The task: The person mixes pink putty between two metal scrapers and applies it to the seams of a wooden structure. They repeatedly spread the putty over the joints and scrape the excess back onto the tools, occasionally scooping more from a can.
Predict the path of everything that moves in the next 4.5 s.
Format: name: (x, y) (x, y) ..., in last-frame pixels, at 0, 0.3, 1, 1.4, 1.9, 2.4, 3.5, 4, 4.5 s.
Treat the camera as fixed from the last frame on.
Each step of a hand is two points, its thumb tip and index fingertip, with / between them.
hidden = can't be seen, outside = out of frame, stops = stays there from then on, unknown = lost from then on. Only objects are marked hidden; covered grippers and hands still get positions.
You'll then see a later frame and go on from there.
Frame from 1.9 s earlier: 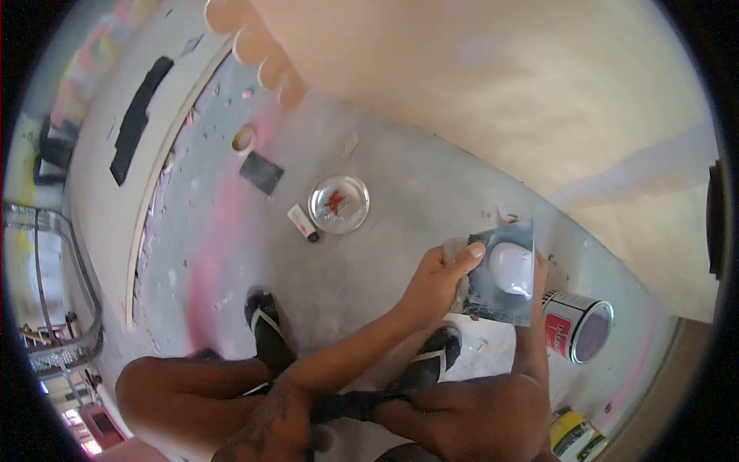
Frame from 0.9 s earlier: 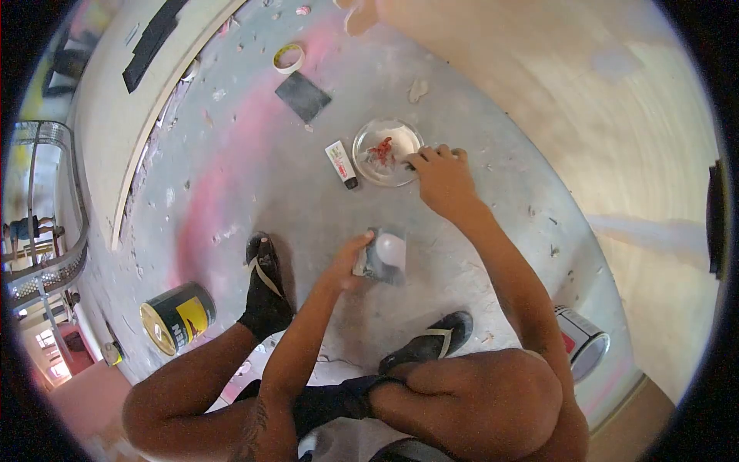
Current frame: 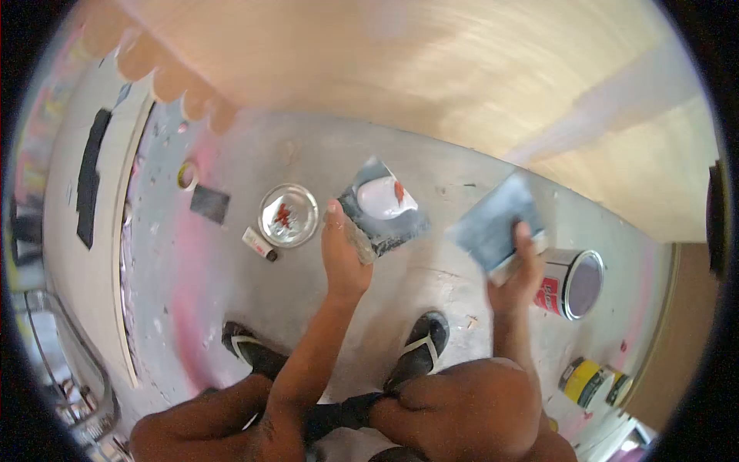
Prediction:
metal scraper with pink putty: (381, 211) (459, 218) (494, 255) (494, 260) (509, 261) (509, 266) (521, 261) (508, 259) (505, 258)
metal scraper: (500, 228) (498, 235) (559, 249) (558, 264) (555, 261) (554, 240) (575, 253) (575, 272) (555, 266)
left hand: (341, 204)/(367, 197) (434, 221)/(446, 222) (470, 226)/(483, 235) (485, 238)/(493, 254) (501, 243)/(501, 248) (478, 226)/(506, 223) (491, 216)/(504, 231) (495, 230)/(491, 259) (502, 232)/(490, 262)
right hand: (514, 224)/(513, 206) (514, 226)/(504, 223) (553, 276)/(558, 241) (560, 298)/(548, 279) (558, 302)/(549, 280) (550, 267)/(551, 236) (563, 270)/(579, 236) (574, 308)/(565, 290) (566, 303)/(553, 283)

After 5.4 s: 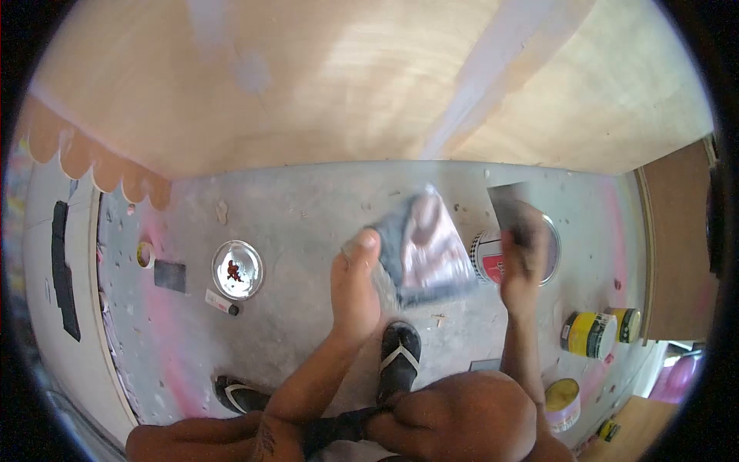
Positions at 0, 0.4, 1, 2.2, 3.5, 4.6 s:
metal scraper with pink putty: (418, 251) (437, 222) (437, 263) (439, 233) (395, 260) (378, 203)
metal scraper: (512, 219) (485, 238) (473, 244) (479, 252) (459, 249) (501, 232)
left hand: (362, 231)/(390, 223) (405, 236)/(414, 212) (389, 228)/(421, 225) (425, 284)/(450, 237) (374, 246)/(391, 236) (340, 225)/(367, 201)
right hand: (508, 245)/(512, 221) (504, 234)/(494, 227) (449, 272)/(466, 235) (490, 236)/(466, 233) (474, 275)/(451, 267) (496, 242)/(496, 220)

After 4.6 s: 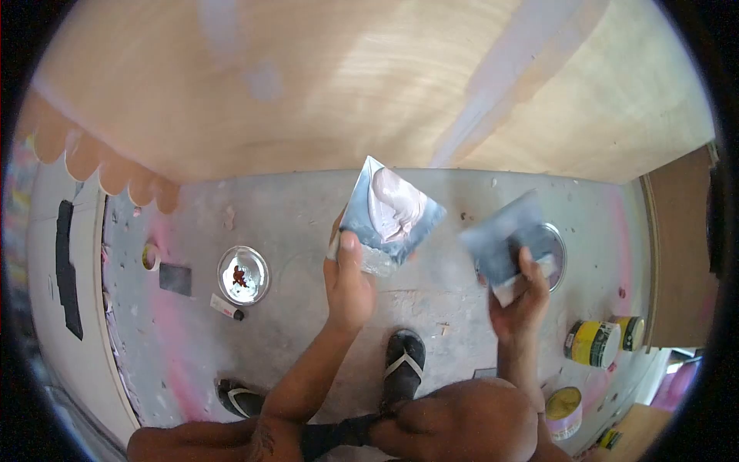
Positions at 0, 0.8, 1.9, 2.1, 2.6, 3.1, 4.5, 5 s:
metal scraper with pink putty: (387, 216) (414, 265) (387, 272) (396, 274) (390, 226) (413, 274) (394, 275) (406, 273)
metal scraper: (508, 245) (459, 277) (431, 267) (465, 289) (489, 268) (499, 233) (457, 254) (462, 288)
left hand: (349, 238)/(376, 213) (365, 243)/(399, 236) (376, 259)/(390, 249) (370, 255)/(396, 246) (346, 236)/(372, 210) (414, 276)/(423, 238) (375, 260)/(391, 247) (361, 258)/(396, 240)
right hand: (503, 255)/(503, 233) (435, 302)/(449, 264) (466, 296)/(437, 280) (456, 314)/(438, 294) (505, 267)/(497, 252) (519, 231)/(507, 220) (477, 290)/(451, 279) (445, 305)/(442, 276)

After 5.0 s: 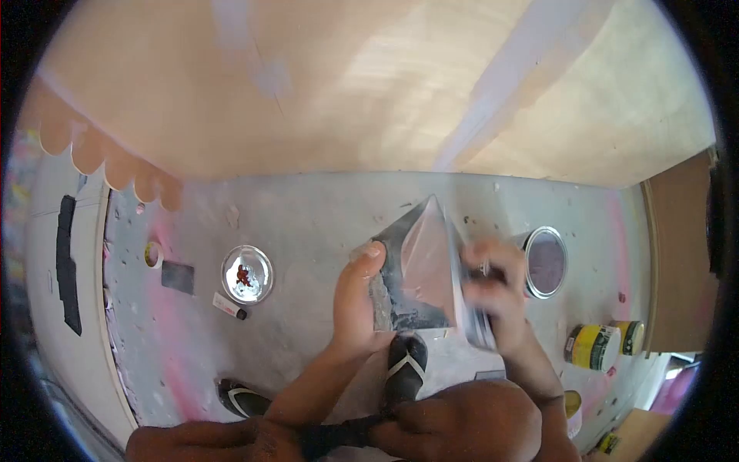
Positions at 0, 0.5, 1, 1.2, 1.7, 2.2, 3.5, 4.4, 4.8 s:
metal scraper with pink putty: (416, 268) (416, 267) (407, 236) (404, 218) (418, 247) (404, 227) (342, 277) (406, 252) (412, 278)
metal scraper: (470, 283) (490, 217) (492, 229) (459, 260) (551, 269) (502, 243) (441, 172) (519, 161) (446, 204)
left hand: (373, 253)/(406, 236) (370, 241)/(397, 229) (363, 227)/(385, 215) (365, 230)/(373, 202) (385, 237)/(410, 228) (387, 248)/(388, 209) (342, 304)/(343, 283) (369, 242)/(396, 234) (368, 249)/(395, 247)
right hand: (452, 301)/(452, 271) (484, 231)/(489, 205) (510, 225)/(492, 227) (485, 251)/(470, 247) (543, 287)/(554, 261) (522, 244)/(514, 227) (445, 170)/(444, 167) (511, 194)/(515, 169) (449, 221)/(446, 200)

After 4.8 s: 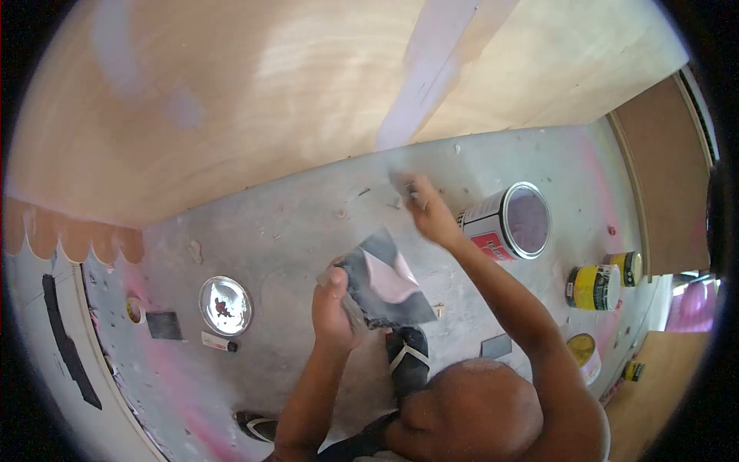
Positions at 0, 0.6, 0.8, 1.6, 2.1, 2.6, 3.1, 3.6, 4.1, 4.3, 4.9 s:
metal scraper with pink putty: (381, 283) (340, 285) (338, 289) (353, 290) (390, 240) (351, 222) (305, 264) (313, 284) (308, 287) (306, 286) (366, 257)
metal scraper: (404, 185) (395, 156) (400, 152) (453, 62) (451, 270) (450, 222) (423, 185) (389, 160) (395, 129) (414, 101) (486, 120)
left hand: (324, 265)/(355, 253) (301, 279)/(325, 269) (301, 282)/(324, 273) (315, 281)/(338, 273) (346, 228)/(378, 213) (349, 253)/(340, 208) (309, 289)/(301, 253) (314, 306)/(306, 274) (308, 304)/(295, 276) (309, 306)/(299, 275) (317, 252)/(349, 232)
right hand: (411, 203)/(402, 181) (400, 152)/(398, 148) (404, 147)/(403, 143) (464, 50)/(453, 52) (433, 263)/(444, 234) (486, 216)/(461, 197) (433, 185)/(420, 181) (388, 160)/(389, 155) (407, 126)/(398, 128) (423, 94)/(412, 98) (487, 130)/(475, 109)

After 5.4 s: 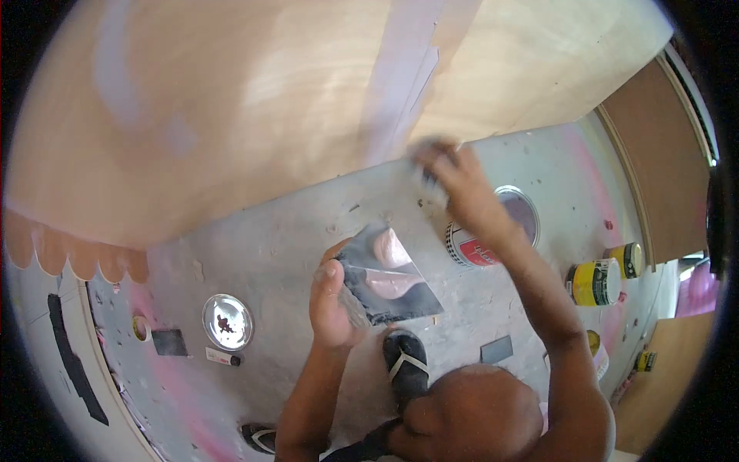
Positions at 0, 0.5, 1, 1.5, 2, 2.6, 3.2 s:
metal scraper with pink putty: (381, 278) (341, 267) (349, 257) (374, 276) (340, 290) (345, 297) (356, 261)
metal scraper: (430, 164) (408, 102) (387, 185) (403, 190) (383, 172) (415, 70) (446, 296)
left hand: (323, 260)/(355, 233) (296, 257)/(321, 243) (315, 251)/(337, 243) (328, 265)/(349, 247) (304, 283)/(324, 268) (307, 292)/(325, 274) (315, 256)/(349, 231)
right hand: (448, 178)/(415, 155) (411, 121)/(396, 92) (398, 204)/(382, 177) (402, 207)/(403, 186) (382, 165)/(378, 164) (427, 55)/(410, 62) (436, 307)/(426, 271)

